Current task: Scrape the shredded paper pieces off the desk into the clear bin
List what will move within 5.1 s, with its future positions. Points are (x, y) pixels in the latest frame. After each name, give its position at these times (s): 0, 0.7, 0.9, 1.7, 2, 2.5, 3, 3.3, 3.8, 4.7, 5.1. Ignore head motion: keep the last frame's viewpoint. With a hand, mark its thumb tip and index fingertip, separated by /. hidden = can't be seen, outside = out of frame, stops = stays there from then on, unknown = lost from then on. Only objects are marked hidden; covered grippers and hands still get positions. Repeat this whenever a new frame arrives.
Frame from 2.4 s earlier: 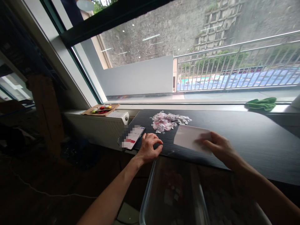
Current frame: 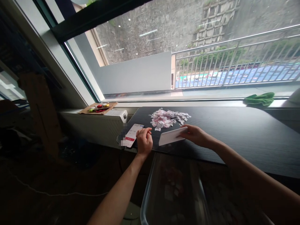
white plastic scraper card: (172, 136) (194, 140) (191, 142) (187, 143) (184, 143) (172, 122) (172, 122) (176, 126) (185, 129) (180, 125) (179, 123)
pile of shredded paper: (167, 118) (167, 118) (167, 118) (167, 118) (167, 118) (159, 116) (159, 117) (162, 116) stops
left hand: (148, 134)/(153, 131) (159, 145)/(161, 145) (160, 148)/(162, 149) (162, 150)/(164, 152) (160, 148)/(162, 150) (155, 138)/(158, 138) stops
right hand: (178, 135)/(180, 134) (199, 140)/(198, 139) (196, 142)/(195, 140) (191, 144)/(190, 141) (189, 144)/(189, 140) (178, 123)/(176, 121) (179, 122)/(176, 121) (182, 126)/(180, 124) (194, 128)/(191, 127) unknown

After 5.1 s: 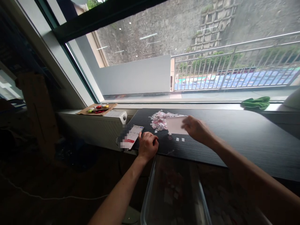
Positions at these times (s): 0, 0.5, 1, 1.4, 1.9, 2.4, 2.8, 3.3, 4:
white plastic scraper card: (178, 126) (192, 131) (214, 141) (216, 138) (222, 141) (224, 147) (230, 152) (214, 138) (181, 138)
left hand: (155, 140)/(158, 141) (155, 140)/(157, 141) (154, 140)/(157, 141) (155, 139)/(157, 140) (180, 150)/(182, 150) (202, 164)/(201, 162) (205, 168)/(206, 168) (181, 155)/(183, 154) (162, 146)/(163, 144)
right hand: (185, 127)/(182, 125) (198, 132)/(200, 130) (220, 142)/(222, 139) (221, 139)/(222, 136) (228, 144)/(229, 140) (230, 149)/(228, 145) (238, 153)/(235, 149) (220, 138)/(220, 137) (186, 138)/(186, 137)

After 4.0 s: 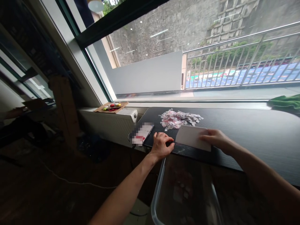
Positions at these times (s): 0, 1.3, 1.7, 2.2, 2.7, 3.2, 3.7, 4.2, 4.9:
white plastic scraper card: (193, 137) (188, 125) (186, 124) (190, 126) (200, 129) (202, 129) (209, 130) (213, 131) (205, 133)
pile of shredded paper: (178, 119) (178, 119) (171, 118) (173, 118) (177, 118) stops
left hand: (173, 144)/(174, 143) (162, 134)/(165, 135) stops
right hand: (199, 138)/(199, 137) (195, 127)/(194, 125) (191, 125)/(189, 124) (197, 127)/(195, 125) (207, 130)/(205, 129) (211, 130)/(209, 128) (219, 131)/(216, 130) (222, 132)/(219, 130) (216, 134)/(212, 132)

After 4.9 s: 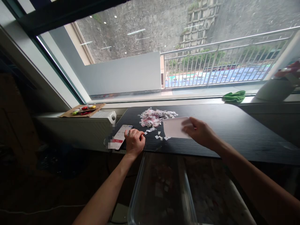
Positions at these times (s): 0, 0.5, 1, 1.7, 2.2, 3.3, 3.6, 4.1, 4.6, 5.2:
white plastic scraper card: (177, 128) (189, 121) (187, 130) (219, 140) (218, 145) (164, 125) (167, 131) (173, 130) (185, 135) (214, 140)
left hand: (142, 135)/(145, 135) (141, 135)/(144, 135) (141, 135)/(144, 135) (186, 153)/(187, 149) (192, 156)/(195, 155) (148, 142)/(152, 143) (148, 142)/(151, 143) (147, 142)/(150, 143) (147, 141)/(149, 140) (159, 138)/(161, 139)
right hand: (186, 128)/(183, 126) (194, 122)/(195, 117) (191, 129)/(189, 125) (226, 141)/(227, 138) (223, 146)/(222, 142) (168, 125)/(168, 121) (172, 129)/(170, 124) (180, 128)/(180, 124) (192, 133)/(189, 128) (221, 139)/(218, 135)

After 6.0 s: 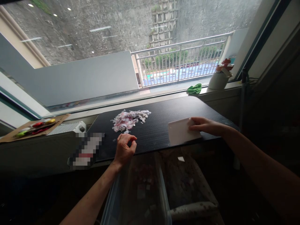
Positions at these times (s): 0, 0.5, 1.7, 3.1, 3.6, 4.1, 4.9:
white plastic scraper card: (184, 131) (181, 129) (142, 123) (143, 127) (144, 125) (140, 127) (140, 125)
left hand: (133, 140)/(136, 142) (133, 140)/(136, 141) (112, 140)/(116, 139) (120, 141)/(126, 138) (124, 142)/(128, 140) stops
right hand: (187, 130)/(187, 127) (186, 129)/(184, 126) (147, 123)/(148, 121) (148, 125)/(147, 123) (149, 124)/(149, 122) (146, 126)/(145, 124) (146, 125)/(146, 123)

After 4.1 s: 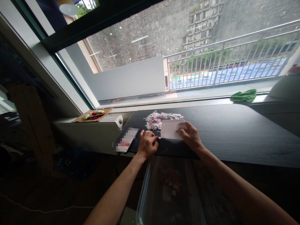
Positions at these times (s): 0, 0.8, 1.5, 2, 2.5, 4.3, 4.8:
white plastic scraper card: (173, 129) (174, 127) (182, 125) (171, 128) (167, 130) (164, 130) (162, 131)
left hand: (156, 140)/(159, 140) (156, 141)/(160, 139) (154, 140)/(157, 138) (144, 137)/(148, 136) (144, 137)/(148, 136) (142, 136)/(146, 132) (140, 136)/(143, 129)
right hand: (180, 129)/(179, 127) (180, 128)/(180, 126) (187, 126)/(186, 123) (177, 129)/(177, 127) (174, 130)/(174, 129) (171, 130)/(172, 129) (168, 131)/(169, 130)

